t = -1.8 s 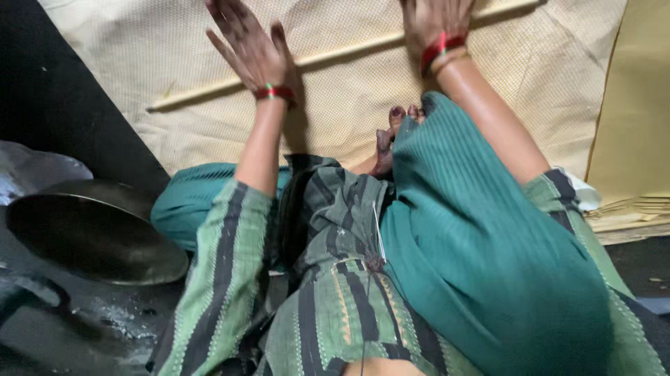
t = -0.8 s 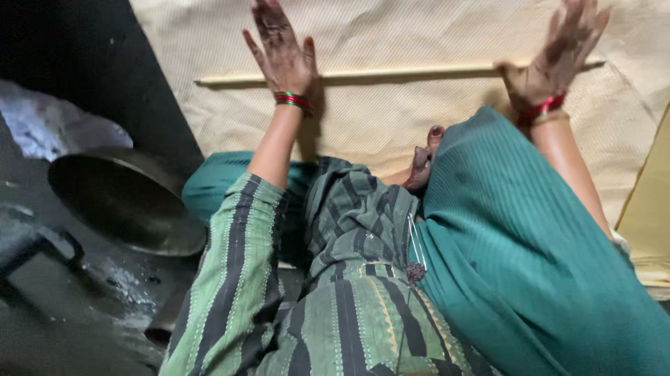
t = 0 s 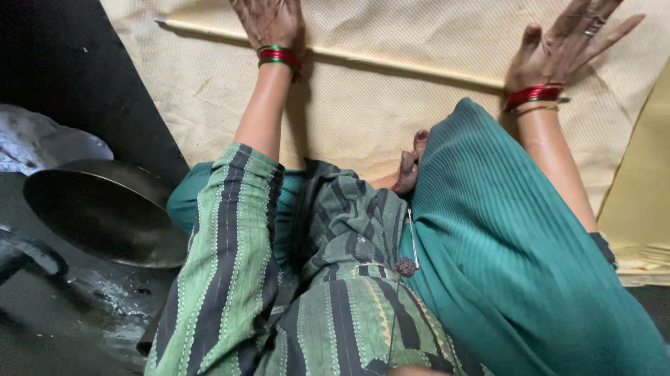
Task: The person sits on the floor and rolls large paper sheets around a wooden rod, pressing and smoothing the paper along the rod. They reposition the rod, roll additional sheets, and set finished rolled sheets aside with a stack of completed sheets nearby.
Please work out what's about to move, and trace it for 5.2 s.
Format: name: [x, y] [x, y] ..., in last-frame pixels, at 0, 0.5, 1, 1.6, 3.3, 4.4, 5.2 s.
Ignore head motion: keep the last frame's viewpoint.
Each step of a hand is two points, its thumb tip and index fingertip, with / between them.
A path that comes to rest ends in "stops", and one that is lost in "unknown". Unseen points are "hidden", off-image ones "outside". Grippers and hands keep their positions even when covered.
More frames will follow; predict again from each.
rolled paper tube: [361, 61] [358, 110] [365, 70] [469, 49] [220, 24] hidden hidden
thin metal rod: [363, 61] [360, 109] [364, 69] [498, 25] outside outside outside
large tan paper sheet: [644, 178] [644, 178] [644, 178] [644, 178] [644, 178] [644, 178] outside
right hand: [530, 32]/outside [482, 96]/[525, 63] unknown

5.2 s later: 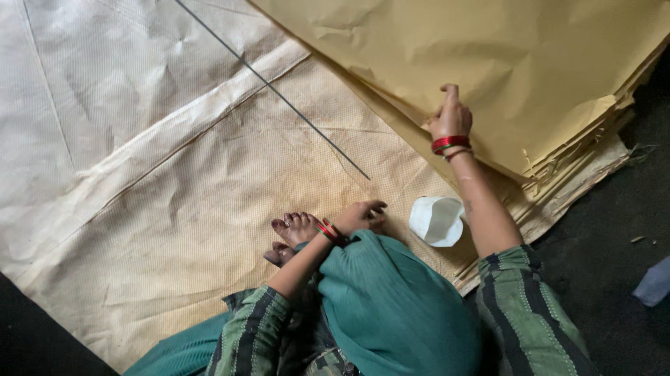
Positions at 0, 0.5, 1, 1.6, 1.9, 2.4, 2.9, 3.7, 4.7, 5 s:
thin metal rod: [267, 85] [267, 85] [267, 85] [267, 85] [275, 78] [280, 69] [338, 11] [267, 20] [197, 215] [193, 225]
large tan paper sheet: [471, 63] [450, 40] [276, 111] [105, 190] [144, 209] [138, 211] [139, 220] outside [150, 229] [115, 203]
left hand: [384, 220]/[387, 205] [353, 126]/[361, 120] [118, 164]/[130, 162] [100, 259]/[65, 250] [254, 269]/[246, 249] [251, 259]/[242, 242] [244, 256]/[239, 245] [154, 323]/[155, 321] [24, 283]/[5, 274] unknown
right hand: [427, 116]/[442, 85] [444, 53]/[433, 11] [268, 228]/[244, 210] [342, 164]/[345, 135] [352, 131]/[348, 109] [367, 114]/[371, 101] [439, 63]/[453, 48] [344, 12]/outside [337, 102]/[332, 86] [294, 188]/[282, 181]

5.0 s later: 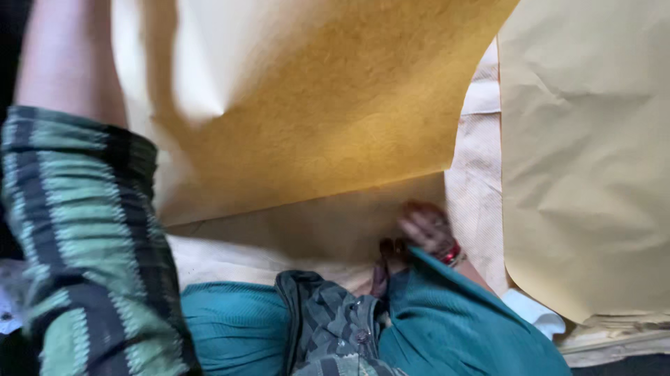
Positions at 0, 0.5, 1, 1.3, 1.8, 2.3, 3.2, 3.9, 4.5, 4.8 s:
thin metal rod: [306, 199] [293, 213] [305, 216] [301, 209] [294, 195] [303, 186] [306, 198] stops
large tan paper sheet: [298, 169] [295, 111] [297, 120] [298, 124] [293, 106] [297, 96] [299, 125] [313, 145] [307, 158] [297, 162]
right hand: [415, 216]/[411, 205] [372, 209]/[379, 190] [355, 209]/[362, 204] [325, 214]/[317, 204] [411, 175]/[415, 170] [385, 184]/[395, 147] [391, 179]/[406, 173] [390, 188]/[405, 183] [388, 188]/[405, 182] [385, 192]/[401, 186]

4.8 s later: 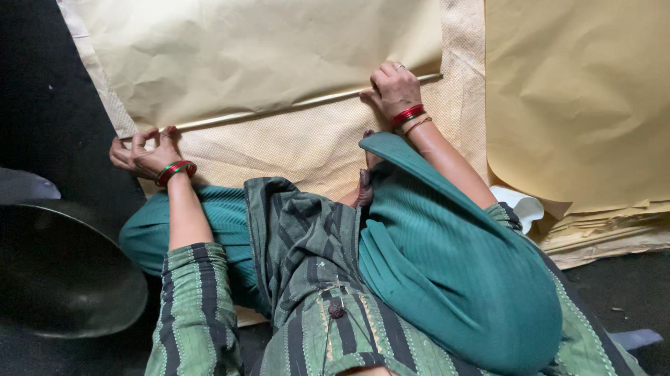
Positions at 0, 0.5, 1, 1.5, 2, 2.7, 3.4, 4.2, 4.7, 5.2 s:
thin metal rod: [281, 108] [301, 100] [305, 99] [298, 104] [303, 101] [295, 108] [297, 111] [300, 101] [300, 94] [304, 89]
large tan paper sheet: [267, 57] [286, 58] [295, 56] [277, 64] [293, 57] [285, 73] [283, 74] [293, 68] [294, 71] [301, 80]
left hand: [173, 124]/[154, 130] [211, 123]/[195, 115] [236, 112]/[225, 108] [192, 125]/[179, 123] [198, 120]/[183, 120] [211, 122]/[197, 120] [207, 132]/[190, 127] [208, 115]/[176, 107] [212, 98]/[163, 94] unknown
right hand: [361, 96]/[378, 87] [362, 93]/[378, 84] [330, 97]/[338, 88] [405, 86]/[422, 82] [414, 84]/[424, 80] [346, 101]/[354, 90] [382, 96]/[392, 86] [384, 94]/[416, 69] [365, 73]/[418, 53] [367, 51]/[415, 35]

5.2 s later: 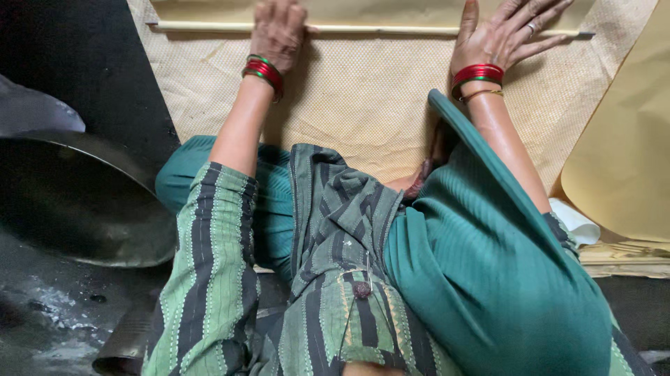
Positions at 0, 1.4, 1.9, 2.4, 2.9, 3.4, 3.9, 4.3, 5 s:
thin metal rod: [371, 30] [370, 52] [372, 71] [345, 98] [346, 58] [347, 94] [345, 97] [346, 65] [342, 88]
large tan paper sheet: [371, 17] [367, 25] [371, 29] [342, 55] [343, 17] [350, 26] [343, 39] [341, 34] [340, 74]
right hand: outside outside [398, 3]/outside [390, 61]/[434, 29] outside [384, 58]/[425, 21] [382, 71]/[426, 36] outside [396, 9]/outside

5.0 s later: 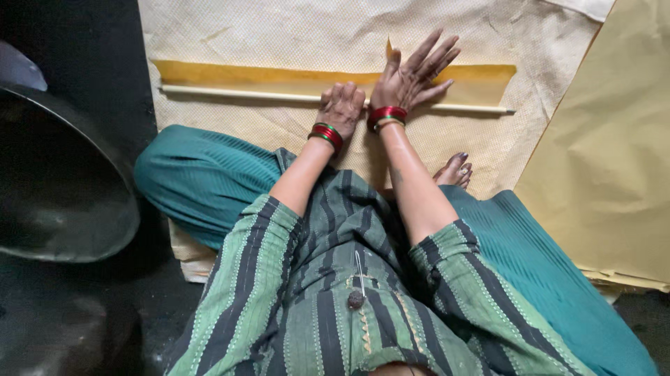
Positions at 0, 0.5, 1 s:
thin metal rod: [337, 100] [338, 89] [323, 91]
large tan paper sheet: [337, 88] [338, 78] [324, 82]
small torn paper scrap: [389, 48] [460, 7] hidden
left hand: [366, 102]/[364, 89] [374, 91]/[369, 77] [365, 83]/[355, 72]
right hand: [397, 37]/[451, 17] [475, 5]/[481, 2] unknown

